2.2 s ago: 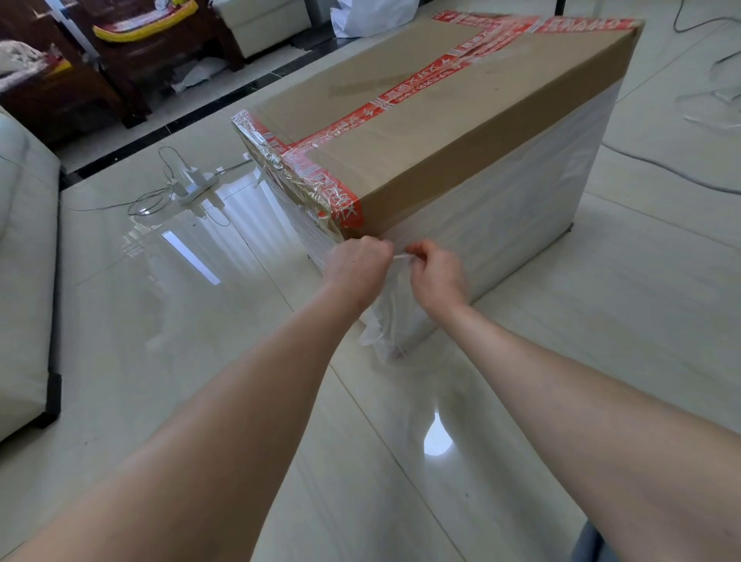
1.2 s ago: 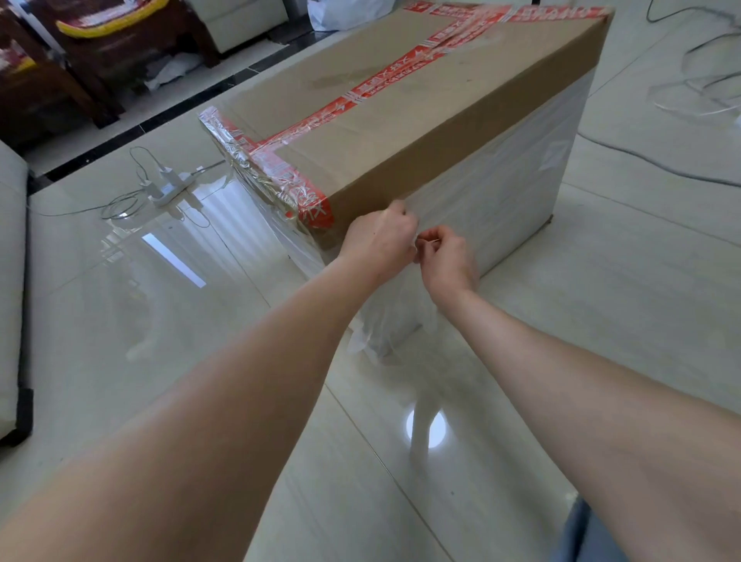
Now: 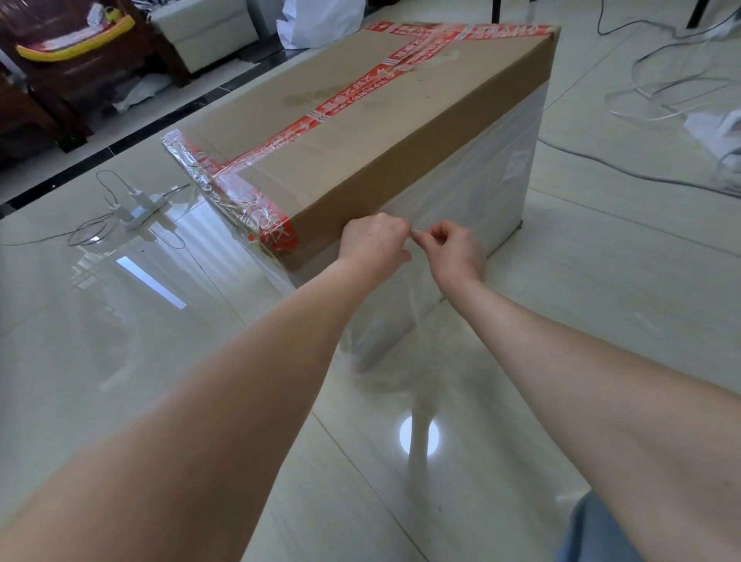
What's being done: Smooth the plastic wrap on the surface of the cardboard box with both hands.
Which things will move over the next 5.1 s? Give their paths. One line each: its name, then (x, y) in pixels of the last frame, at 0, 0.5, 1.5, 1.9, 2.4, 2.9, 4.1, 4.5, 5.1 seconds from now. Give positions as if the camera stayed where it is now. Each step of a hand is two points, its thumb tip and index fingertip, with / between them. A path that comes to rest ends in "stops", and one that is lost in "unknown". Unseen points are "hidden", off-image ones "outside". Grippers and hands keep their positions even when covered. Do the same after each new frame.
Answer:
translucent plastic wrap: (405, 290) (428, 274) (432, 264) (443, 257) (436, 263) (429, 260) (412, 273) (417, 268) (410, 272)
left hand: (406, 239)/(399, 229) (430, 221)/(423, 221) (466, 190)/(461, 196) (479, 181)/(474, 182) (478, 207)/(474, 202) (474, 197)/(471, 196) (457, 203)/(455, 198) (464, 200)/(460, 196) (464, 199)/(464, 202)
right hand: (413, 228)/(423, 241) (454, 229)/(454, 235) (477, 216)/(471, 229) (485, 222)/(480, 235) (491, 227)/(483, 236) (491, 227)/(479, 233) (483, 274)/(485, 264) (503, 265)/(498, 268) (509, 268)/(506, 271)

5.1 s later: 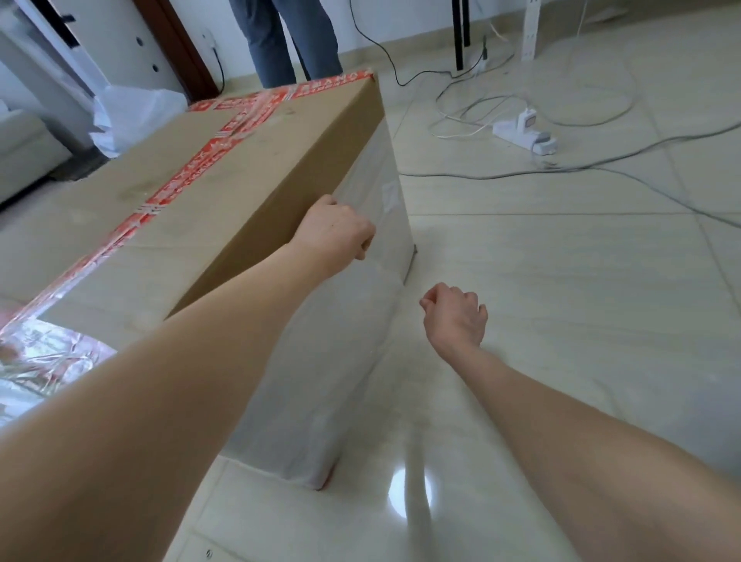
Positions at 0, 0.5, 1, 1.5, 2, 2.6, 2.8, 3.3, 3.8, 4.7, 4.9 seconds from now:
translucent plastic wrap: (332, 342) (344, 343) (330, 344) (323, 338) (323, 338) (320, 339) (318, 337) (307, 340) (311, 330) (317, 330) (321, 357)
left hand: (357, 243)/(358, 246) (363, 243)/(366, 246) (362, 244)/(359, 241) (361, 243)/(362, 239) (377, 274)/(379, 239) (357, 246)/(347, 238) (353, 248)/(345, 237) (353, 247)/(343, 238) (346, 237)/(338, 231) (361, 211)/(363, 216) (380, 306)/(371, 304)
right hand: (430, 294)/(427, 299) (423, 302)/(420, 306) (424, 301)/(421, 303) (352, 262)/(377, 245) (365, 260)/(362, 265) (414, 317)/(414, 320) (426, 321)/(421, 323) (417, 314)/(412, 317) (396, 306)/(395, 310) (411, 291)/(411, 293) (399, 298)/(408, 295)

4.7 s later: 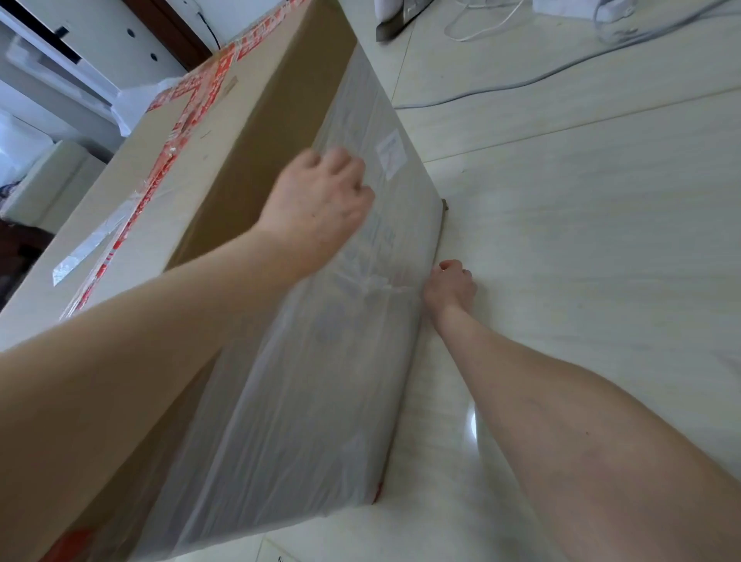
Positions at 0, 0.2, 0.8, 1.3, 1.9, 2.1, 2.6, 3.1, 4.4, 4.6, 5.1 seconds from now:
translucent plastic wrap: (330, 348) (339, 379) (328, 352) (329, 344) (346, 369) (340, 353) (318, 361) (323, 350) (313, 355) stops
left hand: (339, 203)/(348, 205) (391, 318)/(385, 310) (361, 287)/(372, 230) (369, 197)/(383, 160) (384, 311)/(394, 263) (381, 272)/(387, 227) (355, 276)/(367, 229) (360, 216)/(369, 186) (363, 239)/(379, 191) (362, 247)/(373, 200) (356, 245)/(365, 200)
right hand: (442, 268)/(444, 267) (426, 284)/(439, 274) (382, 269)/(403, 259) (414, 259)/(437, 254) (397, 265)/(410, 278) (404, 254)/(418, 261) (364, 270)/(389, 257) (408, 250)/(428, 246) (376, 240)/(403, 233) (368, 230)/(395, 224) (366, 232)/(391, 223)

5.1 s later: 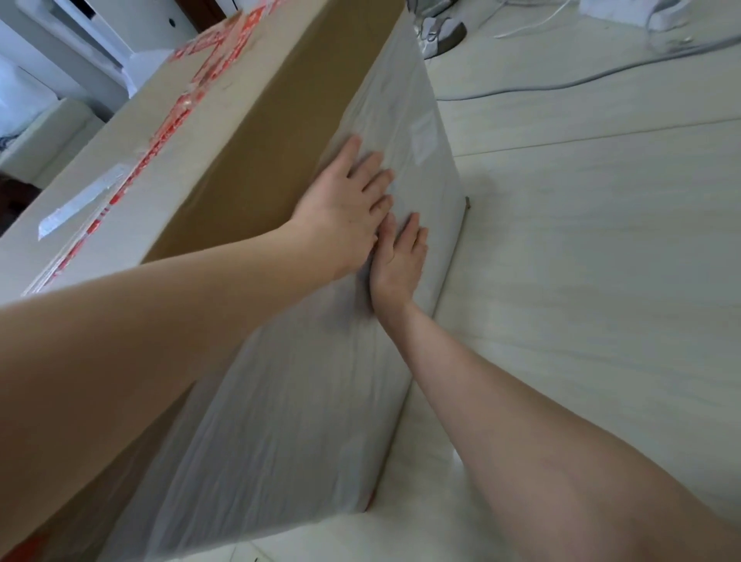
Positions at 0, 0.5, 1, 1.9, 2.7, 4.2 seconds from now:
translucent plastic wrap: (324, 342) (341, 354) (341, 353) (354, 368) (340, 354) (314, 351)
left hand: (384, 230)/(397, 182) (402, 263)/(417, 218) (403, 249)/(410, 211) (409, 292)/(426, 250) (396, 262)/(412, 215) (373, 243)/(391, 187)
right hand: (391, 219)/(417, 213) (410, 248)/(432, 248) (414, 242)/(433, 242) (418, 261)/(437, 260) (405, 241)/(426, 238) (382, 223)/(412, 216)

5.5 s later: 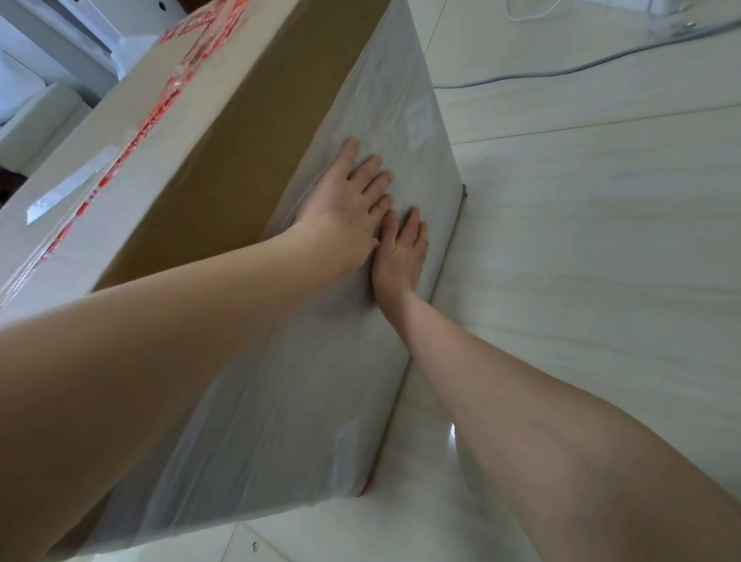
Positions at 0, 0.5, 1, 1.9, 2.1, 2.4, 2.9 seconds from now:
translucent plastic wrap: (324, 336) (344, 338) (338, 339) (326, 323) (329, 329) (333, 342) (342, 341)
left hand: (386, 234)/(399, 181) (406, 254)/(419, 211) (392, 257)/(408, 211) (383, 204)/(397, 154) (383, 166)/(388, 134) (398, 260)/(416, 223) (401, 239)/(414, 200)
right hand: (392, 215)/(417, 208) (421, 246)/(442, 250) (407, 243)/(432, 245) (403, 202)/(428, 211) (432, 214)/(454, 221) (415, 242)/(430, 246) (457, 247)/(471, 251)

